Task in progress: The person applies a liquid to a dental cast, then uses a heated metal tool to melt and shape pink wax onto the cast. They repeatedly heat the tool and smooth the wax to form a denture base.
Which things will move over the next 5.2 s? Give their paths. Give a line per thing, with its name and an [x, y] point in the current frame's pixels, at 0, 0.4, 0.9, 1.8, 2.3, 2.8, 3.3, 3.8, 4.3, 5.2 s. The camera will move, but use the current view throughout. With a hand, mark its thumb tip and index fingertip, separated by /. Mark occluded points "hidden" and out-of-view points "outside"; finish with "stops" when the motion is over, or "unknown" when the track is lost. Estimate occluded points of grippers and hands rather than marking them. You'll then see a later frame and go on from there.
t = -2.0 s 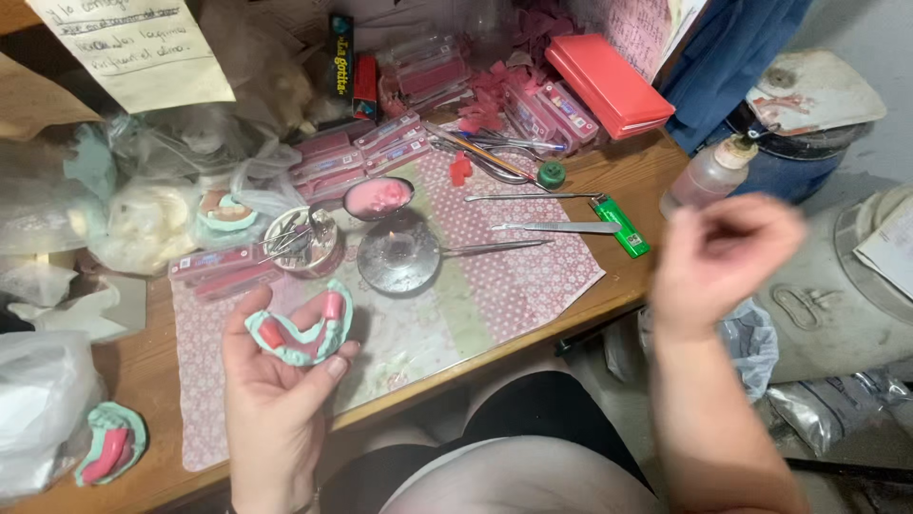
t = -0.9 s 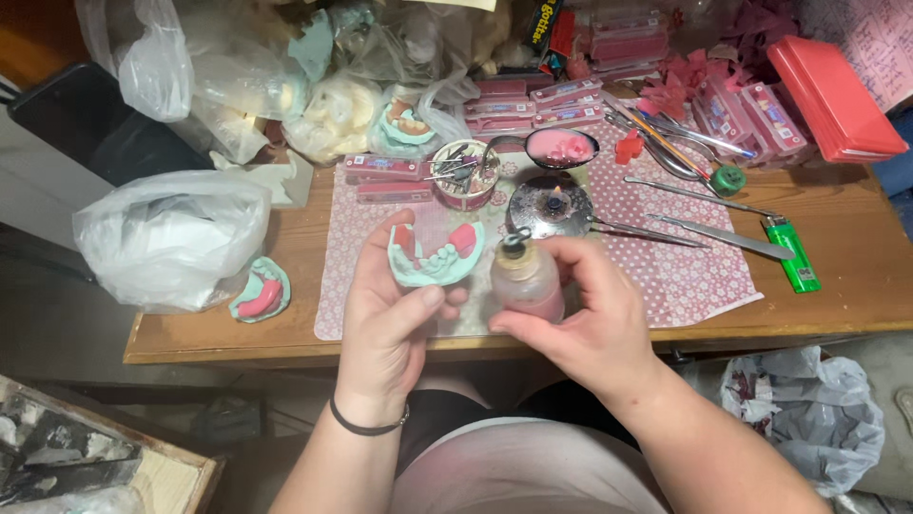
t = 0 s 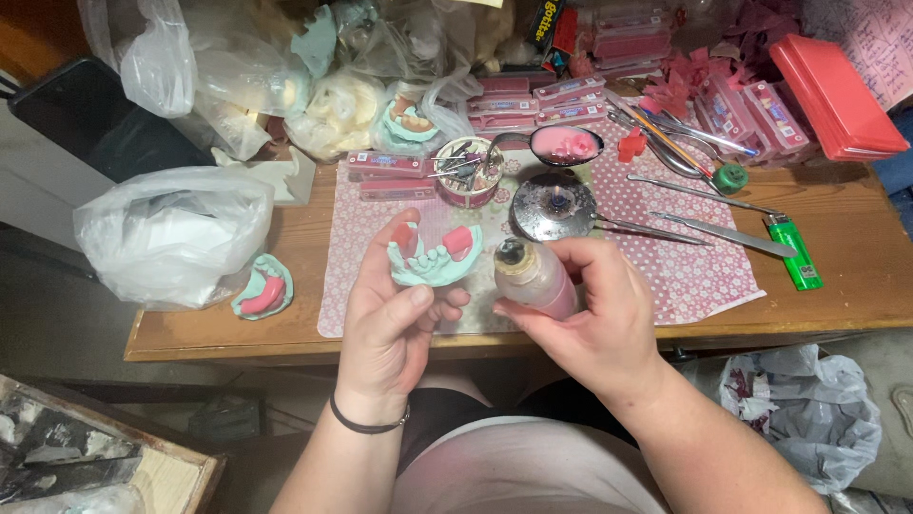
green horseshoe dental cast with two pink wax blocks: [435, 257] [434, 257] [405, 233] [401, 234] [404, 233] [419, 239] [417, 239] [420, 239] stops
translucent squeeze bottle with pink liquid: [535, 278] [537, 273] [486, 281] [471, 280] [484, 271] [708, 231] [828, 242] [837, 241] [885, 218] [885, 218]
metal wax knife with pointed end: [649, 233] [649, 233] [649, 233] [649, 233] [649, 233] [649, 233] [649, 233] [649, 233] [649, 233] [673, 253]
left hand: [429, 291]/[411, 221] [429, 291]/[409, 219] [439, 256]/[358, 219] [438, 259]/[354, 222] [445, 256]/[355, 223] [456, 264]/[382, 214] [452, 266]/[386, 214] [454, 266]/[389, 215] [457, 270]/[391, 215] [461, 270]/[396, 218]
right hand: [500, 308]/[549, 254] [501, 303]/[553, 244] [453, 318]/[510, 251] [441, 309]/[490, 254] [450, 303]/[504, 244] [664, 258]/[747, 206] [831, 228]/[837, 223] [848, 223]/[855, 201] [912, 242]/outside [632, 232]/[625, 213]

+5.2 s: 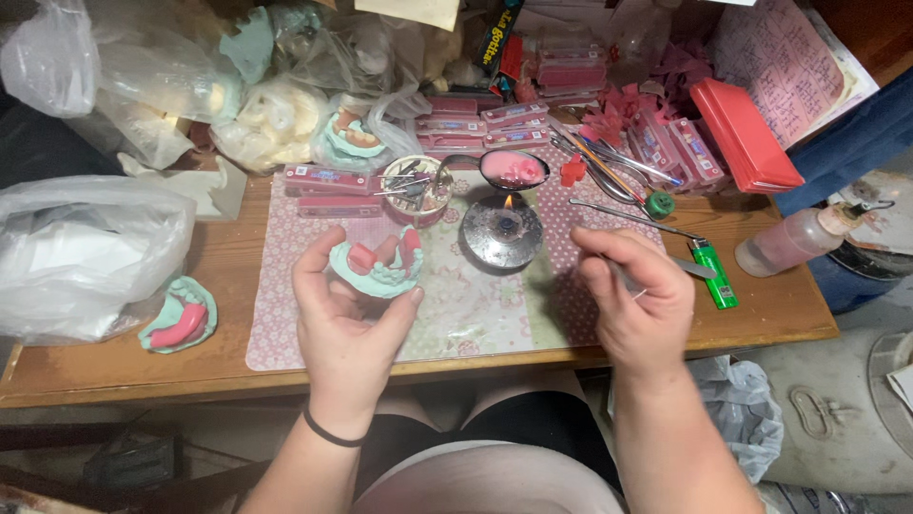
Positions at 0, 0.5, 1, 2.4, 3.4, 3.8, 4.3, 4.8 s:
green horseshoe dental cast with two pink wax blocks: [377, 264] [393, 267] [402, 266] [403, 268] [407, 270] [406, 269] [390, 275] [362, 272]
metal wax knife with pointed end: [622, 277] [583, 240] [581, 240] [574, 243] [458, 314] [505, 306] [606, 225] [619, 252]
left hand: [414, 294]/[344, 239] [425, 300]/[359, 243] [430, 301]/[364, 243] [430, 301]/[365, 245] [422, 315]/[372, 241] [431, 306]/[370, 241] [421, 306]/[352, 235] [393, 303]/[333, 243]
right hand: [585, 258]/[578, 239] [593, 232]/[564, 230] [593, 231]/[564, 230] [589, 234]/[567, 228] [465, 321]/[447, 303] [508, 306]/[488, 283] [601, 211]/[586, 200] [615, 256]/[602, 249]

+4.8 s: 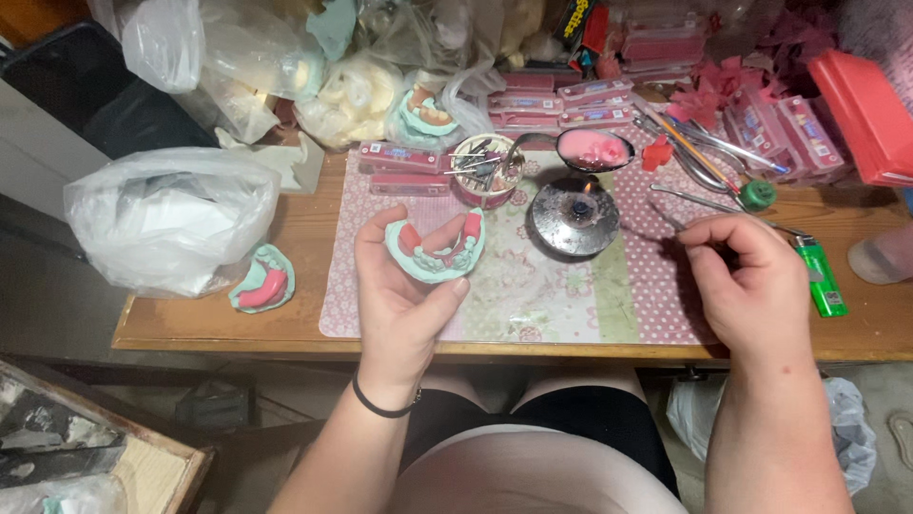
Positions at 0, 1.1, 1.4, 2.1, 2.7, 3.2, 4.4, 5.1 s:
green horseshoe dental cast with two pink wax blocks: [435, 248] [438, 251] [434, 243] [440, 240] [433, 239] [358, 243] [364, 248] [371, 260]
metal wax knife with pointed end: [709, 244] [663, 245] stops
left hand: [464, 281]/[408, 218] [467, 286]/[411, 223] [463, 274]/[408, 221] [468, 272]/[412, 215] [466, 278]/[405, 214] [389, 277]/[315, 212] [338, 283]/[382, 207] [328, 265]/[354, 252]
right hand: [701, 248]/[687, 240] [664, 252]/[675, 223] [664, 253]/[677, 226] [662, 248]/[674, 231] [662, 253]/[673, 239] [664, 252]/[669, 242] [435, 222]/[414, 215] [420, 254]/[395, 243]

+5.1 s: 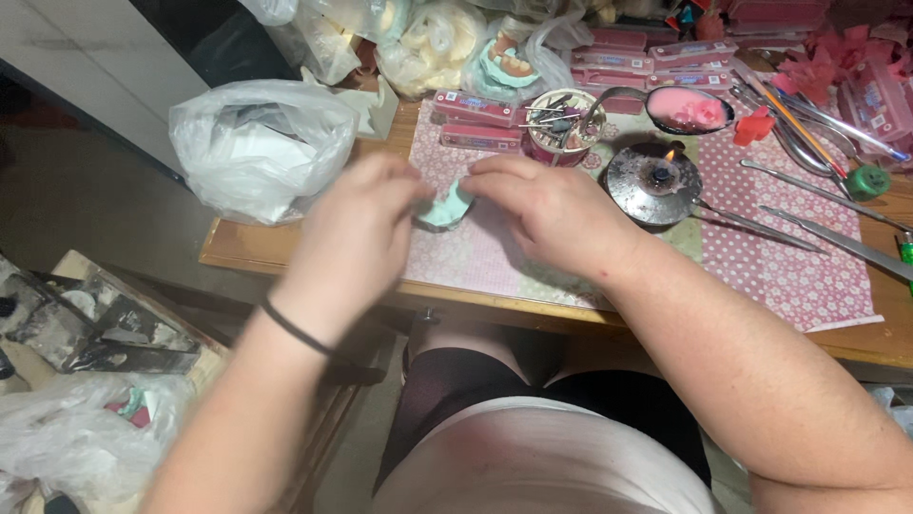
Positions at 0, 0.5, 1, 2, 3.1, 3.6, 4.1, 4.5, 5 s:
green horseshoe dental cast with two pink wax blocks: [444, 206] [435, 201] [435, 202] [429, 206] [452, 201] [448, 194] [468, 200] [476, 197] [441, 184]
left hand: [403, 205]/[428, 197] [405, 221]/[435, 217] [406, 216]/[433, 218] [388, 237]/[395, 176] [463, 238]/[449, 185] [461, 212]/[441, 177] [481, 223]/[472, 190] [479, 218]/[468, 185] [436, 169]/[436, 140]
right hand: [492, 205]/[469, 191] [514, 205]/[464, 201] [504, 208]/[470, 205] [506, 209]/[456, 195] [520, 197]/[473, 162] [526, 169]/[491, 146] [511, 173]/[493, 154] stops

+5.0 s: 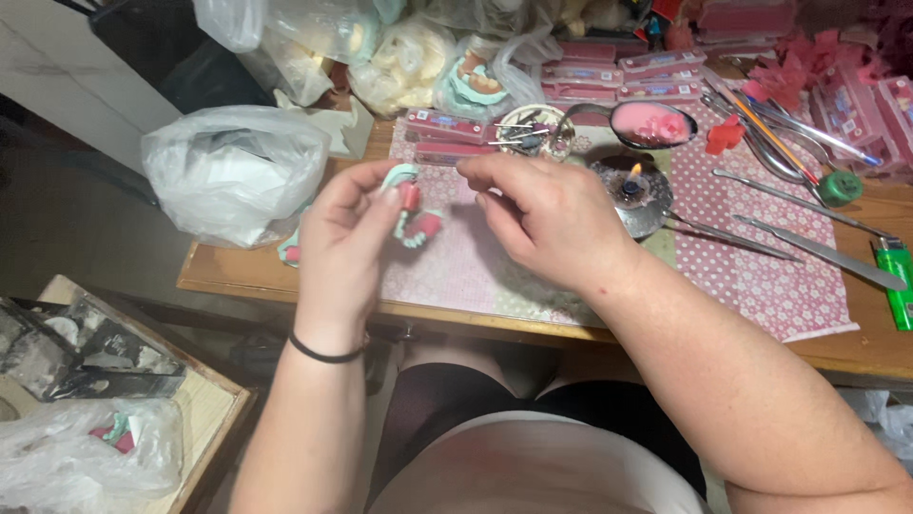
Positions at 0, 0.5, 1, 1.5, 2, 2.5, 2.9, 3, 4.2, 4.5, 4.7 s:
green horseshoe dental cast with two pink wax blocks: [408, 207] [418, 226] [415, 231] [439, 276] [441, 282] [444, 280] [444, 287] [444, 287] [254, 215] [309, 168] [391, 168]
left hand: [401, 192]/[401, 163] [375, 209]/[403, 175] [417, 253]/[390, 173] [437, 278]/[450, 222] [439, 284]/[455, 233] [439, 286]/[450, 233] [442, 292]/[455, 239] [443, 291]/[456, 240] [244, 224]/[203, 155] [344, 222]/[281, 104] [405, 213]/[375, 122]
right hand: [480, 195]/[462, 174] [451, 254]/[446, 230] [444, 258]/[436, 237] [450, 252]/[439, 236] [454, 256]/[445, 246] [453, 257]/[444, 248] [449, 264]/[438, 255] [449, 264]/[438, 256] [422, 306]/[421, 208] [403, 366]/[352, 267] [435, 416]/[379, 394]

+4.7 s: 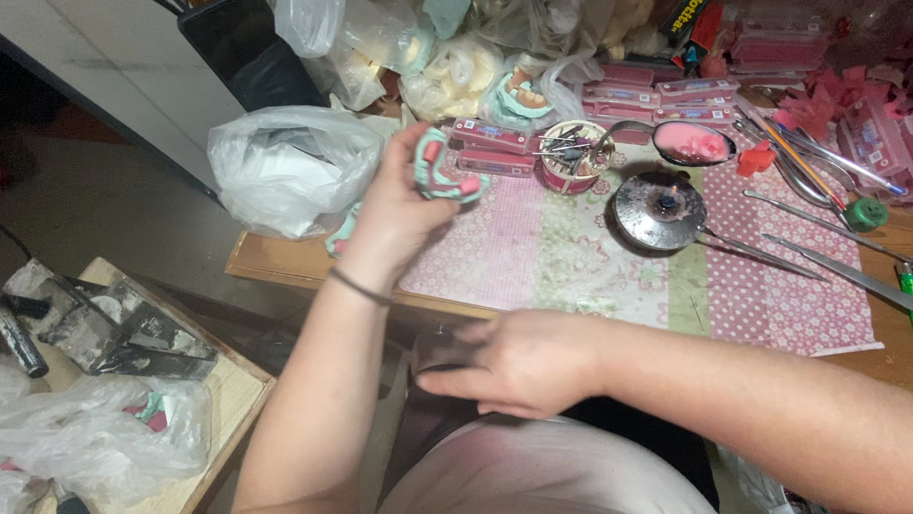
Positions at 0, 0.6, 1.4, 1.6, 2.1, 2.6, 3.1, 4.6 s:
green horseshoe dental cast with two pink wax blocks: [447, 170] [477, 184] stops
green dental cast with pink wax palate and curved rim: [340, 236] [340, 236] [412, 242] [514, 264] [587, 257] [567, 192] [601, 168] [599, 200]
metal wax knife with pointed end: [763, 254] [763, 254] [763, 254] [763, 254] [763, 254] [762, 257] [748, 282] [780, 236]
left hand: [456, 213]/[434, 128] [434, 253]/[395, 228] [434, 274]/[380, 232] [521, 299]/[470, 248] [602, 289]/[605, 213] [607, 251]/[568, 146] [631, 210]/[597, 111] [593, 232]/[605, 152]
right hand: [475, 406]/[423, 382] [601, 322]/[599, 313] [599, 309]/[591, 290] [567, 311]/[572, 225] [625, 294]/[633, 218] [794, 264]/[792, 271] [734, 263]/[743, 243] [782, 214]/[747, 210]

